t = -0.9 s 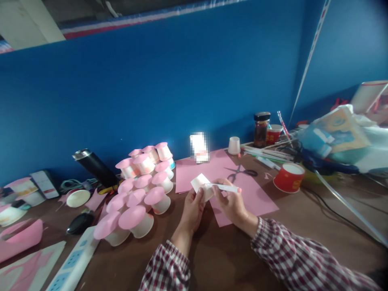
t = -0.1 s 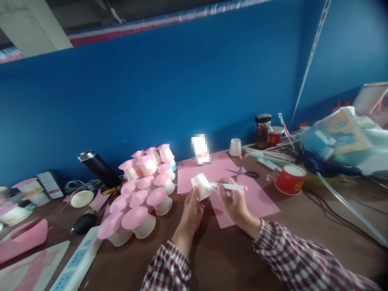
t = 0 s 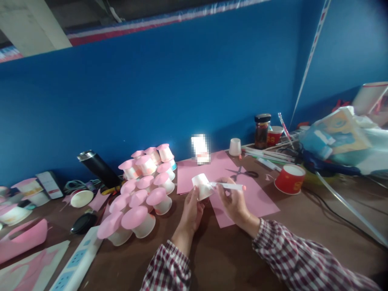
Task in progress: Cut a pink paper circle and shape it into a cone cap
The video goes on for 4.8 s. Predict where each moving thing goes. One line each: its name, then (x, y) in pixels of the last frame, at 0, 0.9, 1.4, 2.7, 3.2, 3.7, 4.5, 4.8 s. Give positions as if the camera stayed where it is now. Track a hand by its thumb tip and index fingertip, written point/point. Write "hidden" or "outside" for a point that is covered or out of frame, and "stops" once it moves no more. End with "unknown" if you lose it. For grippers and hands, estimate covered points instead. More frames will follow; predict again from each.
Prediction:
left hand: (198, 187)/(203, 185) (199, 187)/(206, 184) (199, 187)/(206, 185) (198, 187)/(206, 184) (196, 186)/(201, 183) (200, 188)/(200, 182) (205, 190)/(204, 186) (204, 190)/(204, 186)

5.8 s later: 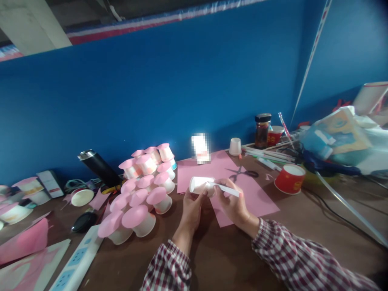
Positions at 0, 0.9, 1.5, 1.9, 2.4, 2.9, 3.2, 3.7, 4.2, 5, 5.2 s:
white marker pen: (227, 189) (228, 189) (227, 190) (229, 189) (228, 189) (222, 190) (218, 194) (220, 193) (220, 193) stops
left hand: (206, 190)/(203, 182) (206, 190)/(204, 182) (206, 190)/(203, 180) (207, 190)/(203, 179) (207, 191)/(204, 181) (192, 185)/(199, 182) (189, 185)/(197, 181) (191, 188)/(197, 183) (190, 193)/(200, 185) (198, 197)/(201, 191) (192, 193)/(199, 190)

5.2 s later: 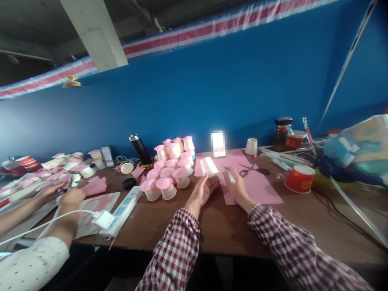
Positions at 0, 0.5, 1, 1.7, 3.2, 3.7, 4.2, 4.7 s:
white paper cup: (209, 167) (211, 168) (209, 168) (210, 176) (210, 183) (199, 176) stops
white marker pen: (230, 175) (228, 177) (230, 178) (258, 168) (259, 154) (266, 158) (271, 157) (271, 158)
left hand: (207, 173)/(213, 173) (210, 176)/(212, 175) (210, 175)/(210, 173) (206, 181)/(206, 176) (214, 186)/(205, 170) (205, 178)/(193, 165) (204, 180)/(194, 166) (223, 199)/(227, 188)
right hand: (226, 173)/(224, 168) (224, 174)/(222, 169) (226, 176)/(224, 168) (259, 183)/(251, 169) (256, 155)/(259, 158) (270, 168)/(269, 158) (268, 166)/(269, 157) (264, 171)/(259, 169)

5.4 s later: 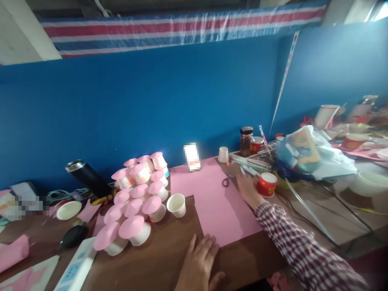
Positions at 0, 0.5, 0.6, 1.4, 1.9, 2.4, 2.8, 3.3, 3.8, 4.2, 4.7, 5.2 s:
red paper cup: (267, 184) (263, 183) (264, 184) (231, 189) (207, 200) stops
pink paper sheet: (226, 212) (225, 215) (226, 215) (231, 222) (229, 227) stops
left hand: (221, 273)/(221, 245) (221, 282)/(221, 250) (222, 282)/(221, 251) (222, 289)/(223, 262) outside/(224, 264) outside/(223, 266) stops
right hand: (238, 180)/(237, 178) (256, 180)/(263, 167) (257, 181)/(267, 168) (230, 192)/(235, 175) (205, 205)/(206, 188) (205, 206)/(207, 189) (204, 207)/(208, 187) (204, 206)/(208, 187) (204, 207)/(208, 187) (204, 206)/(208, 187) (203, 206)/(207, 188) (204, 206)/(206, 191)

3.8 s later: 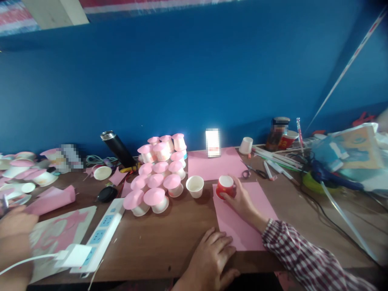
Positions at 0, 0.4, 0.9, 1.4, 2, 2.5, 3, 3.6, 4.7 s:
right hand: (223, 192)/(229, 174) (223, 192)/(228, 175) (222, 192)/(228, 175) (222, 192)/(226, 178) (222, 192)/(226, 176) (223, 191)/(226, 177) (224, 192)/(229, 175) (245, 193)/(235, 186) unknown

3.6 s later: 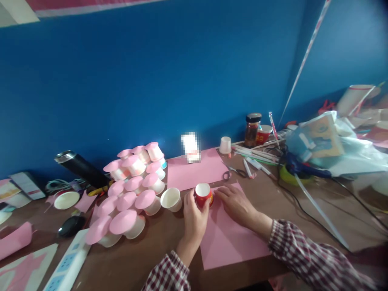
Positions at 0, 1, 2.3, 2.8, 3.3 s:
white marker pen: (247, 168) hidden (251, 165) (232, 163) (200, 174)
left hand: (206, 199)/(197, 188) (208, 199)/(196, 190) (207, 202)/(203, 192) (203, 208)/(204, 193) (204, 213)/(205, 193)

